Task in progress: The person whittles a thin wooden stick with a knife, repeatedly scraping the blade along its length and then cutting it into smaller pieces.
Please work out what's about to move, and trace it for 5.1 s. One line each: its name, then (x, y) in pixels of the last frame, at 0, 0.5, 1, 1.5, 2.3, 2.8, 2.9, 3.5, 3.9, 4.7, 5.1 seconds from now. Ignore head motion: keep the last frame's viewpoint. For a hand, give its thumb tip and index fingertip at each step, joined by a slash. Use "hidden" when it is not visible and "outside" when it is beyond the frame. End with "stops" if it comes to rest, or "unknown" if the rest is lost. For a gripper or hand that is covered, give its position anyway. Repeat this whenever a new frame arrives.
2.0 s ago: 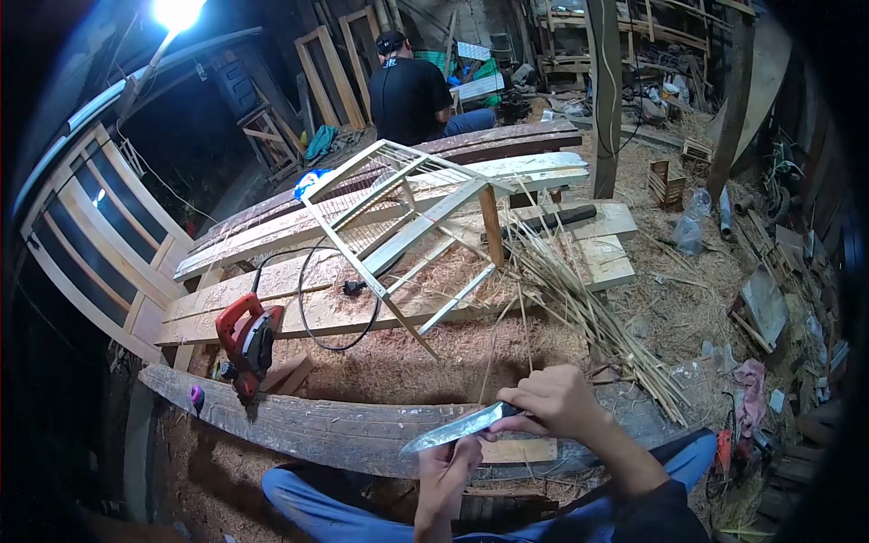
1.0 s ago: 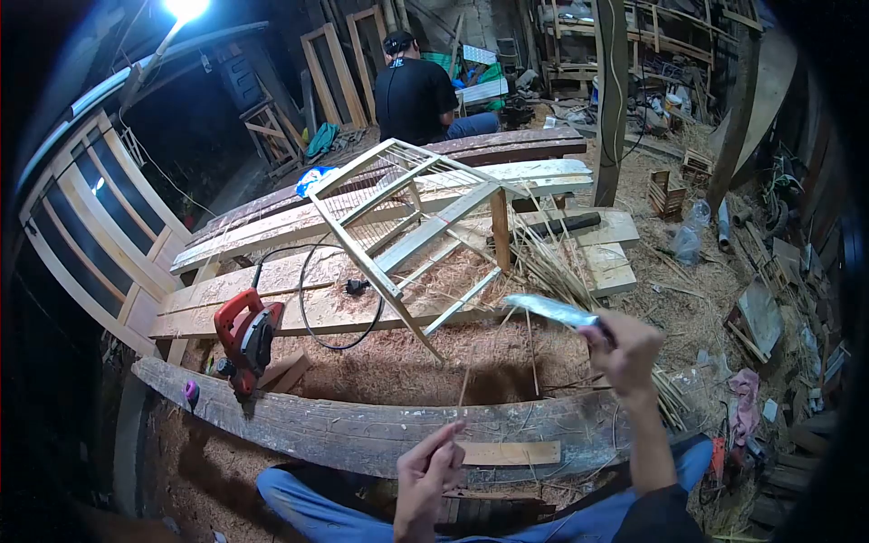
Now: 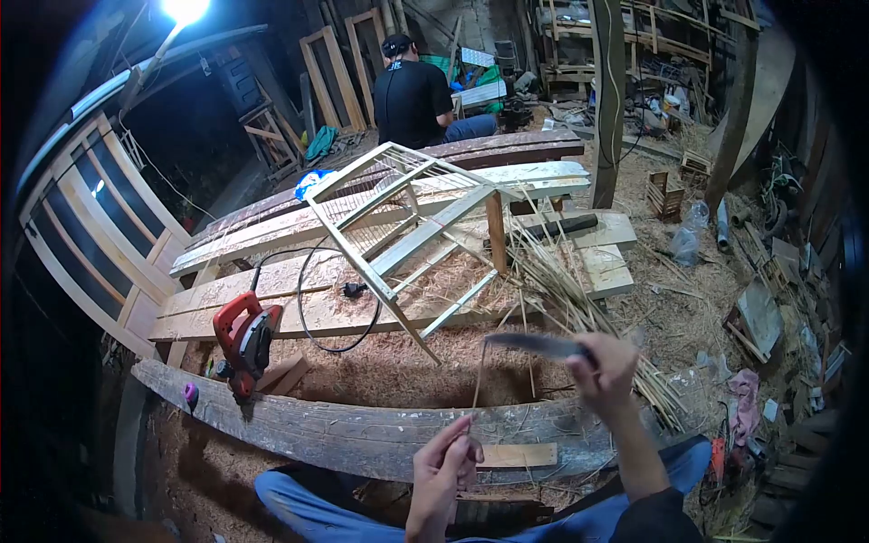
black-handled knife: (559, 348) (484, 433) (497, 407) (564, 358) (584, 345) (396, 429) (385, 430) (401, 440) (537, 400) (437, 440) (546, 408)
thin wooden stick: (474, 407) (490, 407) (456, 399) (451, 412) (449, 421) (405, 411) (397, 414) (407, 423) (377, 431) (423, 449) (379, 443)
left hand: (466, 437)/(471, 411) (483, 433)/(481, 409) (454, 433)/(455, 406) (447, 436)/(447, 410) (435, 448)/(445, 427) (398, 433)/(410, 411) (390, 432)/(398, 411) (401, 442)/(405, 424) (369, 443)/(378, 430) (430, 449)/(431, 436) (383, 442)/(387, 430)
right hand: (557, 359)/(573, 343) (503, 437)/(516, 408) (512, 415)/(536, 388) (571, 367)/(586, 359) (577, 362)/(594, 362) (390, 438)/(417, 418) (375, 440)/(404, 421) (395, 449)/(421, 425) (519, 407)/(551, 400) (429, 449)/(457, 429) (533, 412)/(560, 405)

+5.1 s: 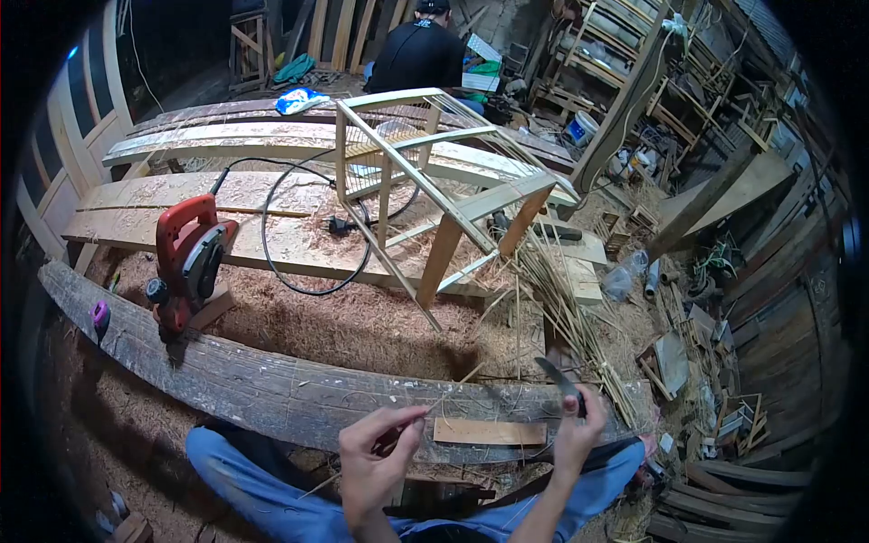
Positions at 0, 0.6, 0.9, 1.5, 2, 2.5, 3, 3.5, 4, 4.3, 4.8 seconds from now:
black-handled knife: (566, 388) (464, 418) (490, 409) (494, 413) (464, 421) (571, 386) (480, 418) (524, 407) (498, 415) (474, 424) (475, 428)
thin wooden stick: (414, 418) (450, 432) (446, 431) (443, 428) (442, 437) (405, 432) (454, 437) (452, 431) (453, 432) (455, 439) (454, 443)
left hand: (420, 417)/(426, 402) (472, 422)/(479, 402) (466, 421)/(473, 411) (457, 417)/(468, 389) (465, 419)/(474, 399) (425, 417)/(432, 403) (476, 423)/(487, 398) (471, 420)/(478, 402) (466, 419)/(478, 395) (472, 426)/(489, 404) (475, 432)/(486, 405)
right hand: (564, 389)/(569, 387) (463, 428)/(484, 406) (487, 415)/(504, 398) (498, 421)/(498, 404) (465, 429)/(482, 405) (573, 395)/(576, 392) (480, 428)/(494, 402) (508, 410)/(521, 395) (509, 420)/(514, 400) (473, 435)/(494, 406) (475, 438)/(495, 410)

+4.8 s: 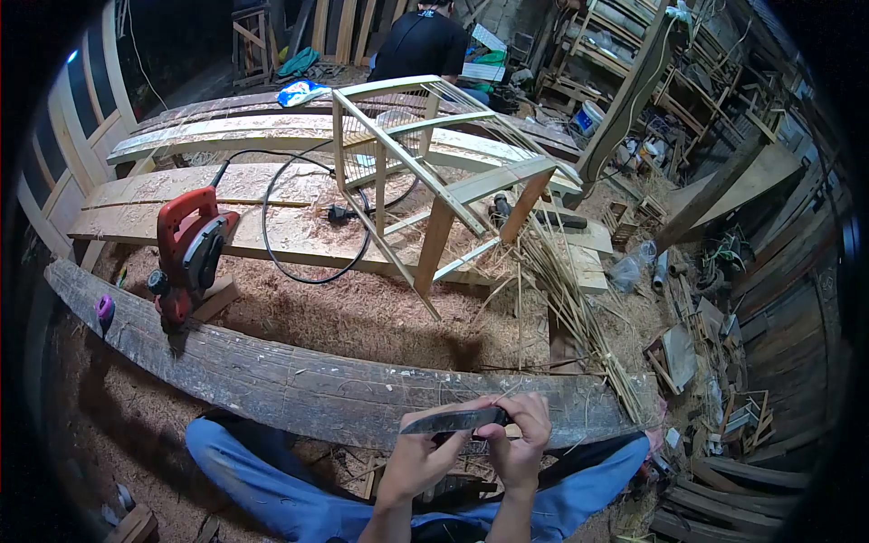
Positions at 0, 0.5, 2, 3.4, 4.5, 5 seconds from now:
black-handled knife: (468, 419) (569, 379) (486, 408) (492, 400) (613, 426) (603, 411)
thin wooden stick: (447, 434) (430, 431) (461, 423) (461, 416) (491, 464) (486, 466)
left hand: (470, 424)/(481, 396) (452, 424)/(465, 399) (482, 410)/(492, 392) (477, 405)/(485, 389) (501, 464)/(519, 432) (510, 462)/(525, 431)
right hand: (468, 429)/(490, 401) (570, 385)/(571, 378) (488, 418)/(498, 392) (497, 411)/(513, 386) (624, 439)/(619, 420) (607, 427)/(605, 409)

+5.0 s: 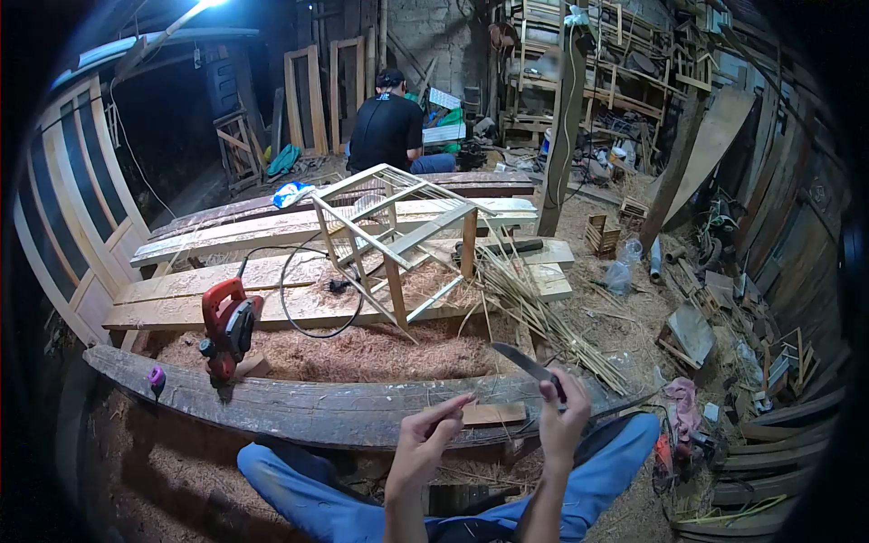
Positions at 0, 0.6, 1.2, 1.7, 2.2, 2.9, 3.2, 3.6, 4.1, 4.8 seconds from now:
black-handled knife: (536, 371) (516, 352) (477, 364) (436, 383) (507, 349) (436, 390) (520, 349) (434, 386) (448, 379) (525, 350)
thin wooden stick: (441, 419) (432, 402) (423, 386) (427, 396) (422, 403) (423, 407) (409, 406) (426, 406) (433, 401) (413, 383)
left hand: (458, 414)/(467, 391) (439, 403)/(446, 379) (431, 386)/(436, 369) (435, 385)/(441, 373) (428, 403)/(441, 381) (434, 398)/(444, 381) (425, 409)/(440, 383) (437, 402)/(445, 384) (441, 395)/(444, 391) (417, 391)/(422, 368)
right hand: (537, 380)/(544, 371) (516, 355)/(525, 355) (475, 363)/(489, 360) (435, 387)/(450, 375) (503, 357)/(513, 358) (437, 390)/(453, 375) (517, 349)/(524, 352) (434, 387)/(448, 375) (447, 381)/(461, 369) (524, 353)/(538, 353)

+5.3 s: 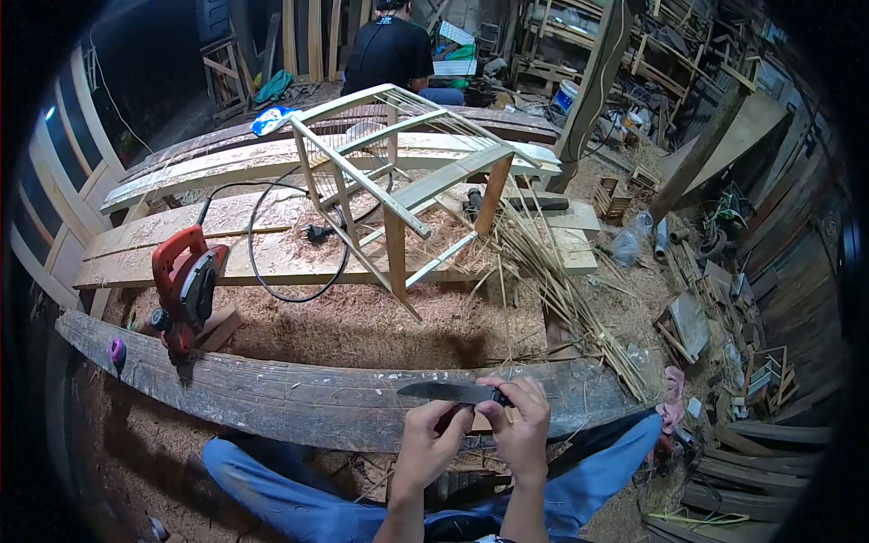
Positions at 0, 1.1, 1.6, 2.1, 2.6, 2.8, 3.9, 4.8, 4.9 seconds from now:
black-handled knife: (468, 394) (588, 351) (559, 384) (529, 389) (504, 387) (493, 382) (446, 395) (496, 401) (512, 396)
thin wooden stick: (454, 410) (449, 402) (345, 332) (299, 344) (351, 299) (371, 284) (478, 261) (554, 255) (572, 251)
left hand: (464, 407)/(470, 411) (459, 414)/(460, 399) (406, 387)/(370, 380) (447, 389)/(454, 382) (428, 383)/(428, 376) (429, 383)/(432, 375) (443, 394)/(446, 380) (495, 403)/(495, 383) (500, 399)/(502, 381)
right hand: (470, 403)/(486, 379) (558, 359)/(558, 374) (529, 373)/(516, 381) (474, 391)/(476, 391) (451, 407)/(452, 405) (450, 411)/(450, 408) (456, 407)/(473, 382) (519, 404)/(520, 368) (532, 397)/(536, 363)

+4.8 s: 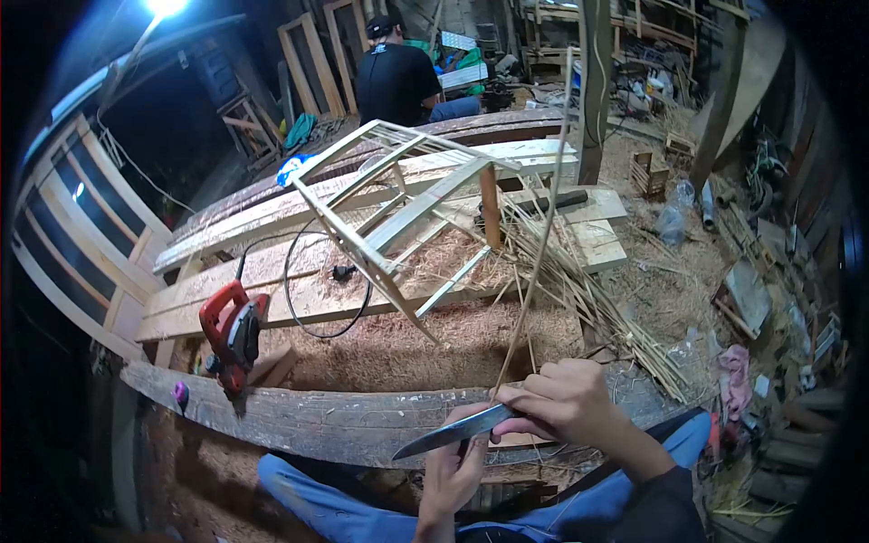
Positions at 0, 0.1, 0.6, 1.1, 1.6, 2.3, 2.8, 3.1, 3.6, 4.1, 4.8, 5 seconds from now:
black-handled knife: (475, 424) (490, 419) (509, 405) (498, 425) (511, 406) (523, 357) (517, 365) (498, 404) (508, 392) (556, 325) (519, 363) (521, 365)
thin wooden stick: (538, 265) (559, 256) (523, 250) (527, 255) (522, 258) (466, 285) (453, 284) (437, 342) (542, 301) (517, 335) (478, 354) (480, 358)
left hand: (485, 424)/(485, 404) (489, 420)/(492, 402) (491, 421)/(498, 415) (501, 427)/(497, 410) (490, 424)/(492, 412) (480, 410)/(484, 383) (473, 413)/(474, 387) (461, 414)/(462, 389) (492, 421)/(498, 397) (448, 432)/(459, 419) (469, 411)/(474, 390) (468, 412)/(480, 394)
right hand: (502, 427)/(500, 391) (515, 420)/(517, 385) (532, 406)/(538, 370) (522, 421)/(525, 387) (533, 403)/(543, 371) (539, 363)/(558, 333) (535, 370)/(551, 338) (516, 407)/(526, 375) (527, 389)/(539, 359) (568, 336)/(589, 310) (535, 371)/(552, 337) (536, 373)/(554, 343)

